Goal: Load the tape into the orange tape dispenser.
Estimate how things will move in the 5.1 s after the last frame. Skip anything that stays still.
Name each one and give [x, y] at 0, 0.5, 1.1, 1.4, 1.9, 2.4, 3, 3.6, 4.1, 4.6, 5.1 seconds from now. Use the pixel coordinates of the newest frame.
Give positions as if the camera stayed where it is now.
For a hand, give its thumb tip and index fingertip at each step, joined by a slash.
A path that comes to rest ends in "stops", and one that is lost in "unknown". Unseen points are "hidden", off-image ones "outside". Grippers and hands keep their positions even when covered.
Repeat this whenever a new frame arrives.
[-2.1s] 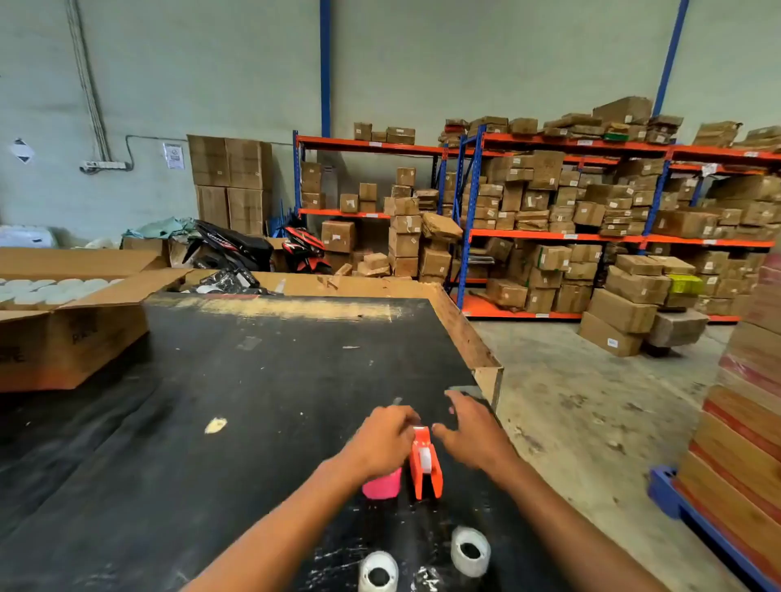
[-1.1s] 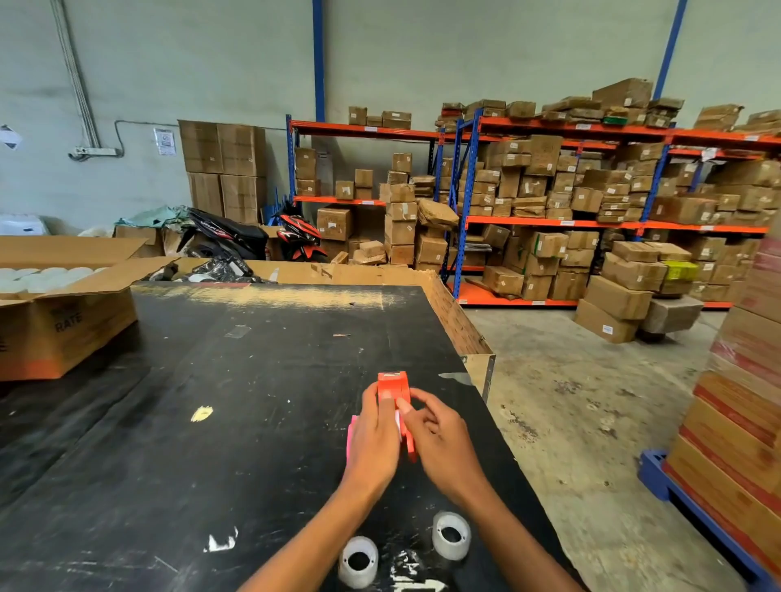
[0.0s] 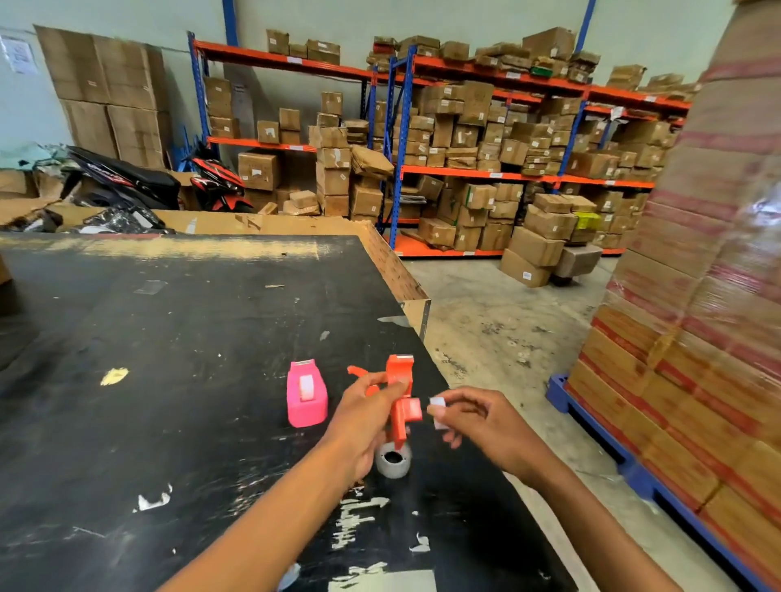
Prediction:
orange tape dispenser body: [400, 398] [353, 403] [323, 416] [311, 404] [293, 405] [291, 398] [285, 392] [296, 379] [299, 366] [291, 370] [301, 383]
orange dispenser side cover: [361, 376] [361, 376] [361, 376] [361, 376] [352, 382] [301, 377] [287, 388] [305, 382] [307, 370] [299, 371] [305, 387]
clear tape roll: [393, 459] [396, 457] [338, 415] [324, 408] [307, 410] [303, 402] [296, 402] [306, 395] [308, 379] [300, 384] [306, 399]
empty white tape core: [438, 411] [446, 440] [455, 473] stops
left hand: [406, 381]/[405, 378] [360, 384]/[356, 381] [330, 393]/[337, 401] [309, 380]/[327, 389] [294, 382]/[307, 390] [288, 370]/[305, 381] [278, 370]/[296, 372] [292, 359]/[305, 343] [294, 342]/[313, 334] [285, 342]/[296, 330] [293, 351]/[311, 340]
right hand: [431, 414]/[428, 410] [386, 483]/[387, 438] [338, 444]/[333, 389] [336, 393]/[334, 375] [352, 397]/[352, 381] [317, 400]/[314, 369] [308, 398]/[296, 380] [313, 348]/[305, 328] [321, 328]/[302, 315] [290, 373]/[287, 355] [308, 322]/[308, 324]

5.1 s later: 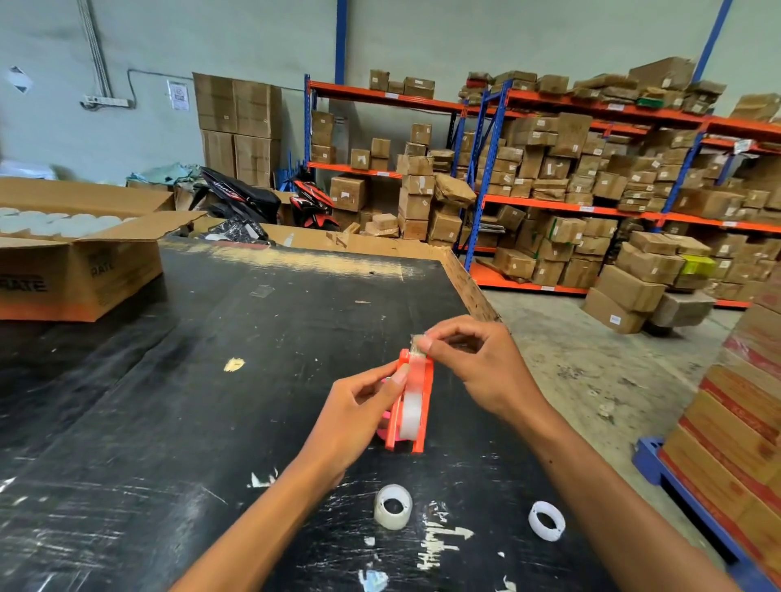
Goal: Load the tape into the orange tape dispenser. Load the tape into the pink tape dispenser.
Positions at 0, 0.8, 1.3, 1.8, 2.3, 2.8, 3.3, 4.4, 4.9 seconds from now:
orange tape dispenser body: [409, 398] [417, 411] [463, 396] [469, 389] [464, 396] [447, 397] stops
orange dispenser side cover: [425, 403] [430, 413] [473, 404] [478, 405] [472, 405] [461, 409] stops
clear tape roll: [410, 414] [409, 429] [457, 405] stops
clear tape roll: [393, 507] [393, 507] [393, 507] [393, 507] [393, 507] [393, 507] [393, 507] [393, 507] [384, 473]
empty white tape core: [398, 401] [398, 401] [398, 401] [398, 401] [398, 401] [396, 405] [397, 395] [462, 518] [461, 523]
small clear tape spindle: hidden hidden hidden hidden hidden hidden hidden [396, 431] [356, 450]
left hand: [408, 367]/[418, 358] [423, 404]/[414, 358] [453, 369]/[456, 393] [453, 376]/[465, 397] [448, 394]/[459, 403] [407, 433]/[394, 413] [404, 433]/[390, 414] [395, 431]/[402, 426] [353, 447]/[358, 441]
right hand: [420, 342]/[419, 344] [416, 353]/[418, 363] [469, 376]/[454, 394] [466, 387]/[452, 403] [472, 383]/[461, 396] [391, 391]/[406, 398] [398, 390]/[407, 399] [448, 535]/[456, 518] [371, 477]/[375, 445]

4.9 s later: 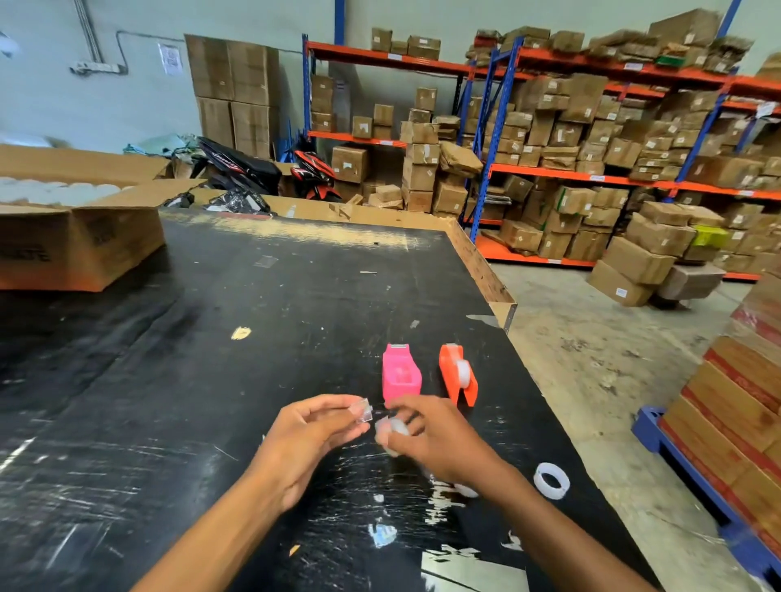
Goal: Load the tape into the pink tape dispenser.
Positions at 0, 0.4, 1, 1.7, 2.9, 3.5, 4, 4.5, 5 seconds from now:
clear tape roll: [392, 435] [400, 404] [394, 391] [396, 363] [401, 370] stops
small clear tape spindle: [364, 411] [385, 404] hidden hidden hidden hidden hidden hidden hidden
left hand: [361, 409]/[366, 403] [388, 406]/[392, 393] [384, 394]/[392, 390] [384, 364]/[393, 360] [385, 362]/[389, 359] [387, 367]/[391, 364] [393, 367]/[394, 359] stops
right hand: [379, 437]/[382, 408] [393, 405]/[396, 385] [387, 389]/[394, 374] [389, 351]/[384, 349] [396, 354]/[394, 363] [397, 370]/[399, 366] [400, 345]/[398, 349] [395, 332]/[400, 338] [397, 346]/[398, 350]

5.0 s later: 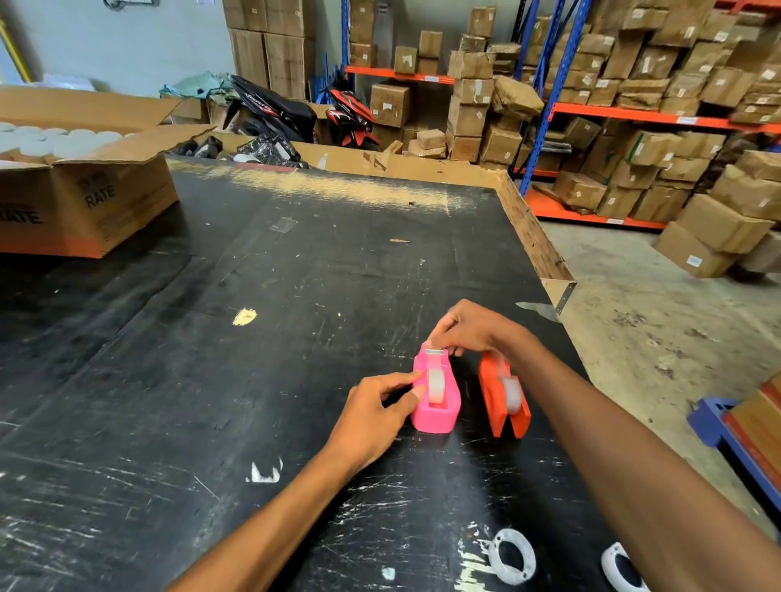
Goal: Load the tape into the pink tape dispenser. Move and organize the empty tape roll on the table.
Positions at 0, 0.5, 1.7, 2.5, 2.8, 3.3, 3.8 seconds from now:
empty white tape core: [624, 569] [624, 569] [624, 569] [597, 566] [531, 534] [382, 415] [366, 408]
empty white tape core: [511, 555] [511, 555] [511, 555] [485, 534] [410, 487] [330, 406] [309, 396]
left hand: [421, 386]/[424, 371] [419, 395]/[426, 379] [452, 399]/[453, 372] [503, 575]/[505, 526] [424, 513]/[419, 490] [340, 419]/[348, 387] [313, 409]/[324, 367]
right hand: [427, 346]/[429, 350] [449, 360]/[440, 367] [553, 424]/[553, 391] [590, 553]/[579, 540] [521, 514]/[561, 556] [373, 430]/[374, 404] [357, 414]/[364, 387]

